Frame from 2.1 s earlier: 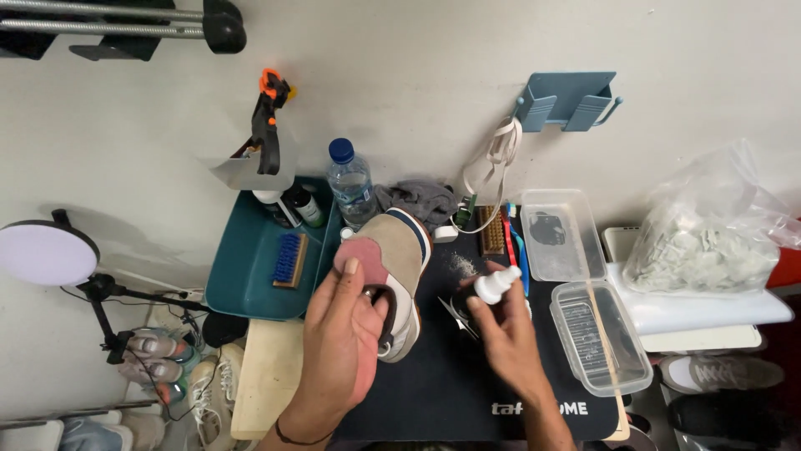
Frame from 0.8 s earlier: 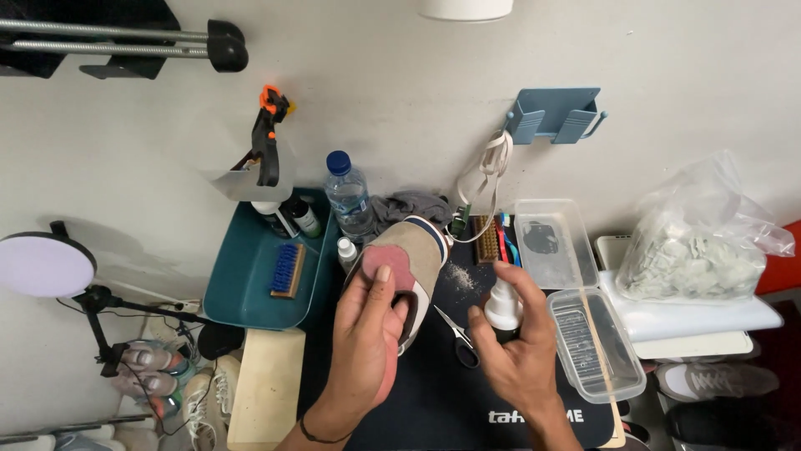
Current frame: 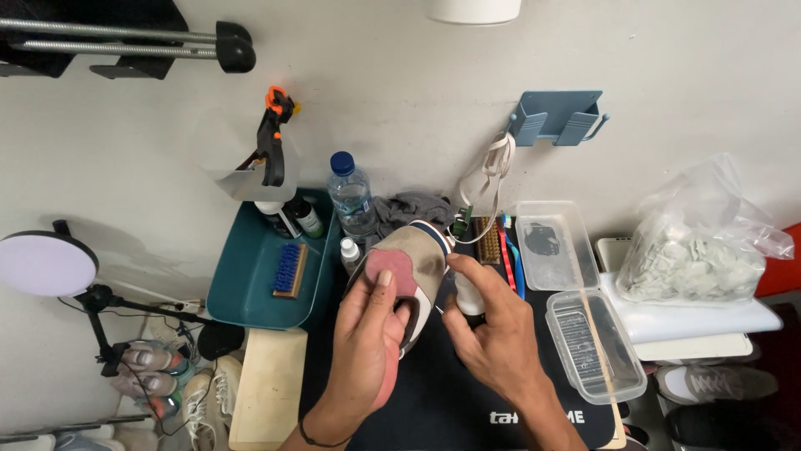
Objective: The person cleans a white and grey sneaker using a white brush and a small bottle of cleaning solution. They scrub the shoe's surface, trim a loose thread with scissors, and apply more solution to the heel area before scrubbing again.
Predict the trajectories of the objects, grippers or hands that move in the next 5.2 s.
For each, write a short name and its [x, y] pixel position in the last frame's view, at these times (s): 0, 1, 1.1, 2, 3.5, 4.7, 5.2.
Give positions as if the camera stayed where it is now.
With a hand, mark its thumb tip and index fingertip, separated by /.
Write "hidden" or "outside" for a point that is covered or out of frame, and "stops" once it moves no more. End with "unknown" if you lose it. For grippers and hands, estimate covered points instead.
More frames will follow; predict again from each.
small dark spray bottle with white top: [469, 296] [453, 314] [454, 311] [490, 299] [495, 305] stops
white brush with grey handle: hidden [517, 326] [517, 326] hidden [436, 317] [430, 324] [460, 296]
left hand: [387, 276]/[403, 251] [366, 267]/[383, 242] [366, 268]/[382, 244] [367, 270]/[384, 250] [388, 292]/[405, 262] [385, 291]/[405, 272] [388, 288]/[405, 272]
right hand: [452, 298]/[452, 262] [431, 315]/[439, 279] [433, 313]/[446, 273] [473, 306]/[492, 290] [447, 350]/[449, 343] [449, 350]/[451, 345] [467, 325]/[478, 323]

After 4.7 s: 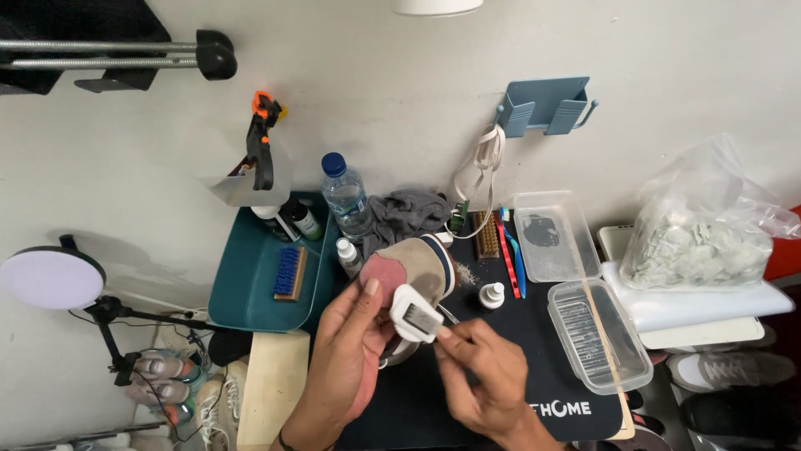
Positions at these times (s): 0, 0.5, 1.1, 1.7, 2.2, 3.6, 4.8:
white and grey sneaker with pink lining: [403, 278] [399, 283] [397, 283] [394, 277] [390, 284] [376, 283] [385, 285]
white brush with grey handle: [419, 317] [449, 288] [438, 276] [423, 306] [427, 313] [434, 280] [406, 329]
left hand: [376, 286]/[396, 267] [378, 284]/[397, 267] [372, 275]/[393, 257] [367, 275]/[388, 257] [360, 276]/[376, 261] [337, 279]/[355, 269] [366, 299]/[395, 292]
right hand: [441, 342]/[442, 337] [459, 316]/[468, 314] [447, 306]/[453, 307] [433, 330]/[437, 322] [429, 338]/[434, 333] [436, 316]/[444, 307] [433, 356]/[426, 324]

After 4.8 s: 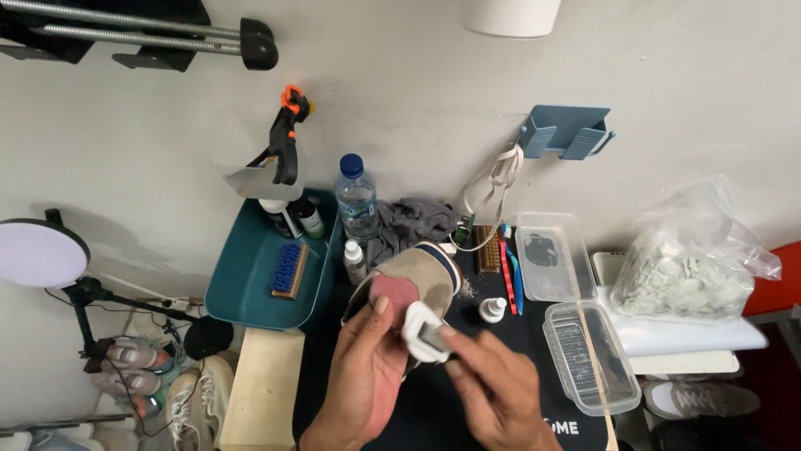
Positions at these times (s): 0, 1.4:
white brush with grey handle: [429, 335] [472, 283]
right hand: [451, 364]/[447, 331] [484, 317]/[487, 282]

